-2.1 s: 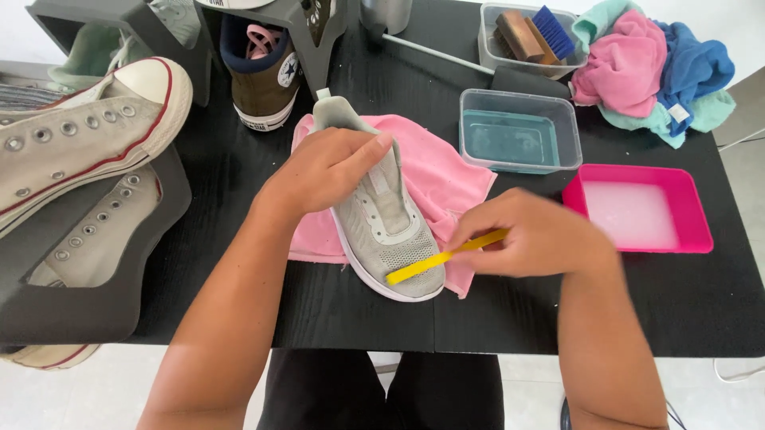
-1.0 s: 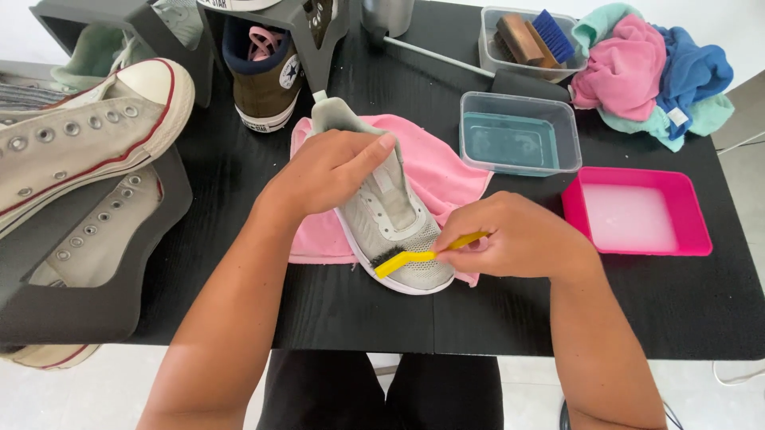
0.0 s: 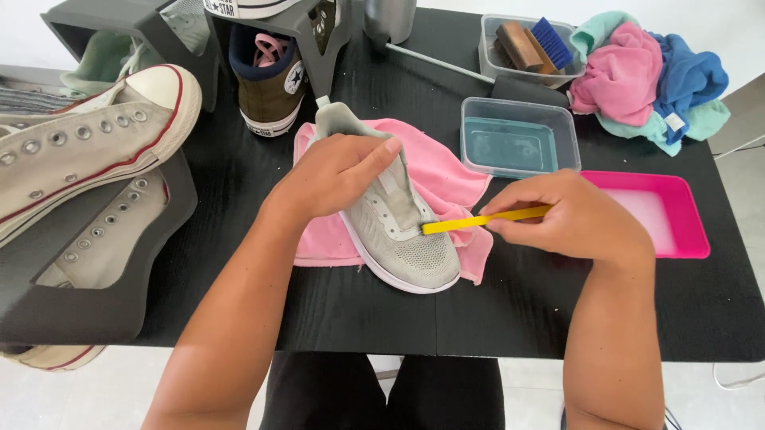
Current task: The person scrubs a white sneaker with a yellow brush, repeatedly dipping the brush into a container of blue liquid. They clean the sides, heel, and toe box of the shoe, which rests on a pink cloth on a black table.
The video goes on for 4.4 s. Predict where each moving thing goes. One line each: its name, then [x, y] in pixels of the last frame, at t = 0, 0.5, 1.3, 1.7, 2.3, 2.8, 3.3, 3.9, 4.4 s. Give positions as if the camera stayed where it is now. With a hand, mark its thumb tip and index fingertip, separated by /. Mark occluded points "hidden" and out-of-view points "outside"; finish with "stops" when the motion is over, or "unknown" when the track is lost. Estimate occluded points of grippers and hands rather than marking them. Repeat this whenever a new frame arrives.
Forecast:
yellow brush: [482, 220] [478, 234] [468, 240] [473, 244] [482, 254] [490, 255] [483, 213] [410, 238] [417, 233]
left hand: [396, 140]/[358, 176] [396, 141]/[361, 179] [401, 143]/[391, 167] [404, 142]/[391, 168] [401, 141]/[365, 174] [400, 141]/[365, 175] [386, 135]/[380, 176] [394, 147]/[393, 179] [399, 147]/[376, 187]
right hand: [495, 229]/[483, 221] [494, 239]/[482, 240] [483, 243]/[471, 245] [488, 243]/[480, 250] [495, 254]/[485, 259] [503, 255]/[491, 258] [491, 212]/[479, 208] [430, 240]/[422, 244] [436, 239]/[424, 239]

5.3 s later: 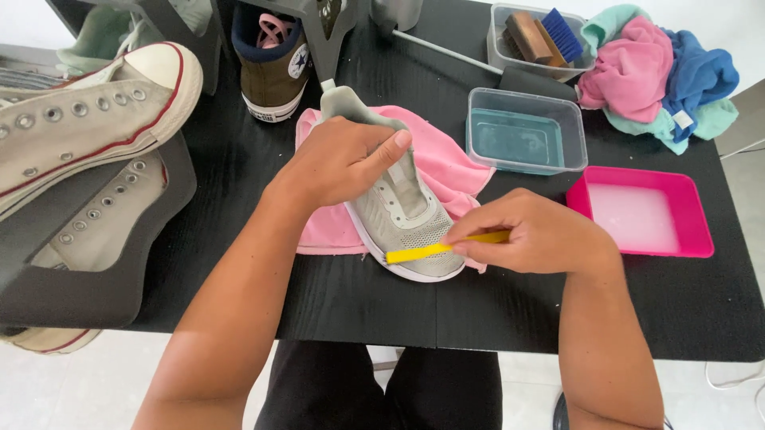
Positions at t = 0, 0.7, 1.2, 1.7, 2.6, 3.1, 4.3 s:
yellow brush: [446, 246] [445, 256] [437, 263] [445, 257] [434, 248] [444, 248] [431, 244]
right hand: [463, 248]/[448, 251] [456, 260]/[447, 264] [447, 266]/[433, 267] [457, 258]/[441, 259] [447, 249]/[424, 248] [454, 248]/[440, 250] [446, 243]/[424, 244]

